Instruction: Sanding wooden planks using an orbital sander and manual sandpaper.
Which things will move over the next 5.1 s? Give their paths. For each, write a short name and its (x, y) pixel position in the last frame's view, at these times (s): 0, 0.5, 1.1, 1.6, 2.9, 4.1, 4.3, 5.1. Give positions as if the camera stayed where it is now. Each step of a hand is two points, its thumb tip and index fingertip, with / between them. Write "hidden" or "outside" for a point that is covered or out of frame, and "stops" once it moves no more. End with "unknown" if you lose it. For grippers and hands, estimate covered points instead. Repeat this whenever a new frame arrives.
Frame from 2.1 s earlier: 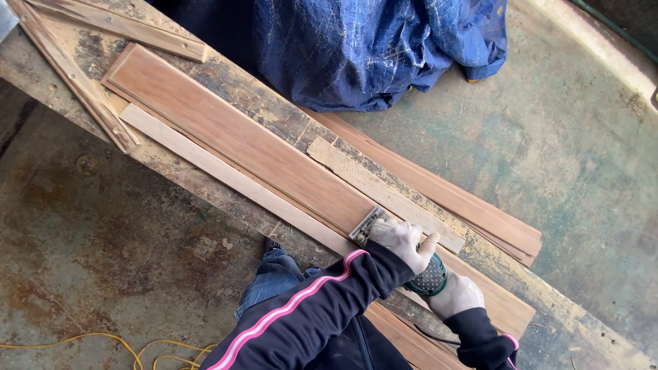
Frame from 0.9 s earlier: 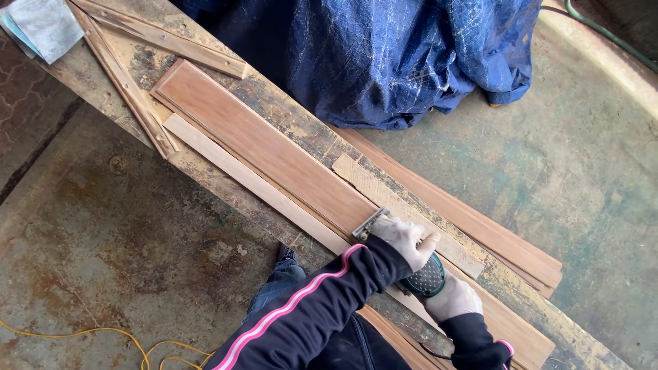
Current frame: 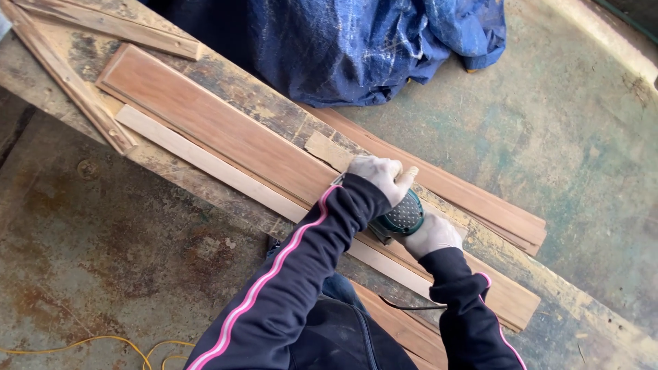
teal electric orbital sander: (396, 211) (477, 276) (421, 252) (298, 171) (368, 208) (392, 248) (410, 256) (481, 295)
left hand: (414, 170)/(394, 179) (516, 254)/(493, 250) (445, 220)/(425, 220) (299, 111)/(288, 131) (387, 156)/(367, 171) (405, 209)/(396, 209) (426, 216)/(416, 215) (512, 273)/(487, 265)
right hand: (390, 230)/(414, 229) (464, 297)/(480, 297) (416, 269)/(439, 268) (298, 189)/(319, 180) (356, 226)/(384, 224) (397, 275)/(399, 267) (418, 280)/(417, 272) (487, 314)/(489, 309)

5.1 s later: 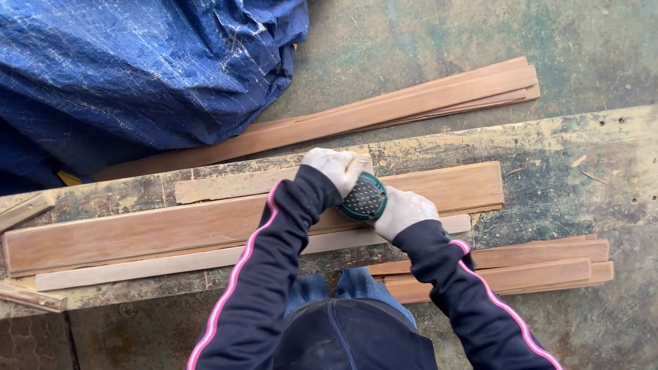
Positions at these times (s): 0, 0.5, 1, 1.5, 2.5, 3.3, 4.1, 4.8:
teal electric orbital sander: (361, 197) (370, 199) (346, 209) (356, 215) (301, 227) (342, 210) (545, 185) hidden
left hand: (364, 158)/(354, 166) (368, 161)/(356, 171) (336, 174)/(331, 183) (346, 183)/(340, 185) (288, 196)/(288, 196) (338, 174)/(331, 181) (288, 235)/(259, 211) (270, 282)/(244, 261)
right hand: (375, 211)/(385, 202) (378, 212)/(389, 203) (364, 220)/(367, 208) (375, 226)/(376, 213) (321, 240)/(325, 226) (360, 225)/(363, 215) (543, 218)/(566, 229) unknown

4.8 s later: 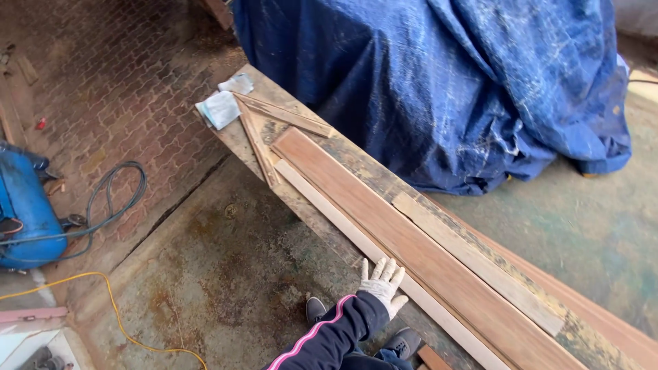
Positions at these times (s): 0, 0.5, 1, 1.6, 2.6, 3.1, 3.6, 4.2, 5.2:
light blue folded sandpaper sheet: (219, 109) (219, 109) (219, 109) (285, 83) hidden hidden (390, 118) (393, 116) (412, 142)
brown folded sandpaper piece: hidden hidden hidden (247, 90) hidden hidden (395, 299) (511, 214) (607, 302)
left hand: (405, 299)/(399, 266) (250, 271)/(240, 251) (209, 235)/(207, 224) (227, 122)/(226, 107) unknown

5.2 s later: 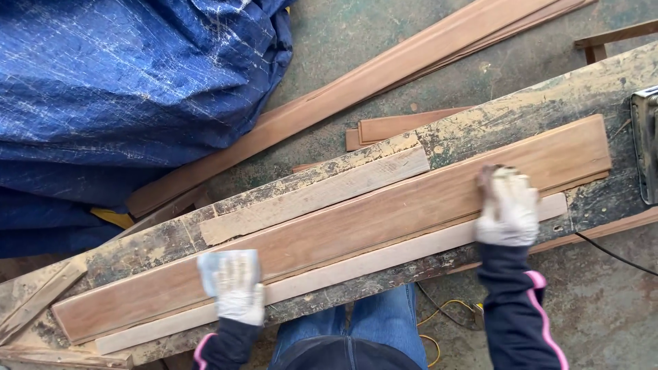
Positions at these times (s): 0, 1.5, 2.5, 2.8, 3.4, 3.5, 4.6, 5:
light blue folded sandpaper sheet: (227, 270) (217, 252) (220, 240) (210, 251) (218, 246) (219, 251) (253, 234) (400, 203)
brown folded sandpaper piece: (496, 179) (422, 183) (407, 166) (355, 187) (382, 195) (461, 171) (328, 234) (556, 135)
left hand: (258, 285)/(243, 256) (224, 285)/(235, 261) (231, 277)/(241, 253) (237, 268)/(246, 247) (227, 278)/(238, 254) (235, 281)/(243, 255) (266, 270)/(276, 243) (409, 242)/(423, 212)
right hand: (492, 192)/(494, 174) (415, 190)/(422, 167) (406, 176)/(406, 161) (344, 201)/(345, 181) (375, 210)/(370, 194) (448, 177)/(462, 163) (326, 246)/(325, 228) (534, 145)/(549, 131)

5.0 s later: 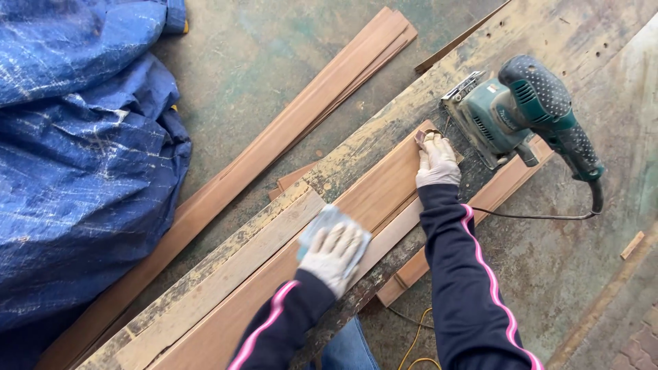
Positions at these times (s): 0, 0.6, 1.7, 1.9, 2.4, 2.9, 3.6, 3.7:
light blue folded sandpaper sheet: (333, 236) (216, 315) (213, 314) (207, 324) (206, 334) (204, 333) (185, 336) (189, 330)
brown folded sandpaper piece: (428, 139) (300, 267) (289, 263) (371, 189) (340, 213) (312, 240) (278, 290) (286, 282)
left hand: (353, 270)/(356, 237) (239, 337)/(237, 309) outside outside/(218, 369) outside/(223, 339) outside/(223, 335) (205, 352)/(210, 330) (209, 350)/(213, 326)
right hand: (420, 151)/(426, 137) (302, 278)/(292, 268) (297, 260)/(295, 251) (354, 202)/(360, 192) (326, 230)/(328, 210) (299, 256)/(300, 240) (302, 286)/(298, 268) (288, 294)/(282, 273)

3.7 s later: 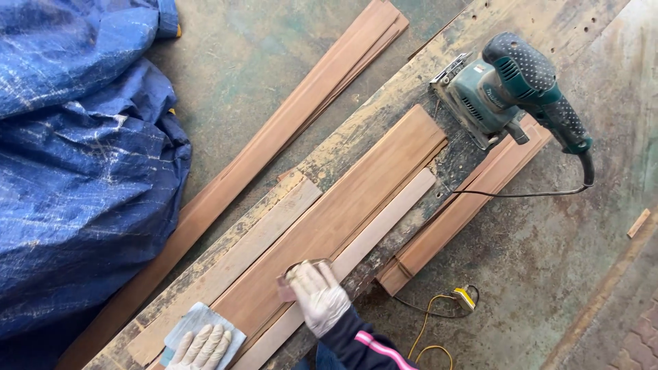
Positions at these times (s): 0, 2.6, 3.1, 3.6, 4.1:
light blue folded sandpaper sheet: (204, 334) hidden hidden (240, 303) (237, 299)
brown folded sandpaper piece: (299, 279) (370, 179) (369, 148) (372, 153) (387, 164)
right hand: (301, 291)/(295, 270) (365, 198)/(363, 181) (362, 163)/(362, 144) (362, 174)/(360, 152) (377, 180)/(378, 166)

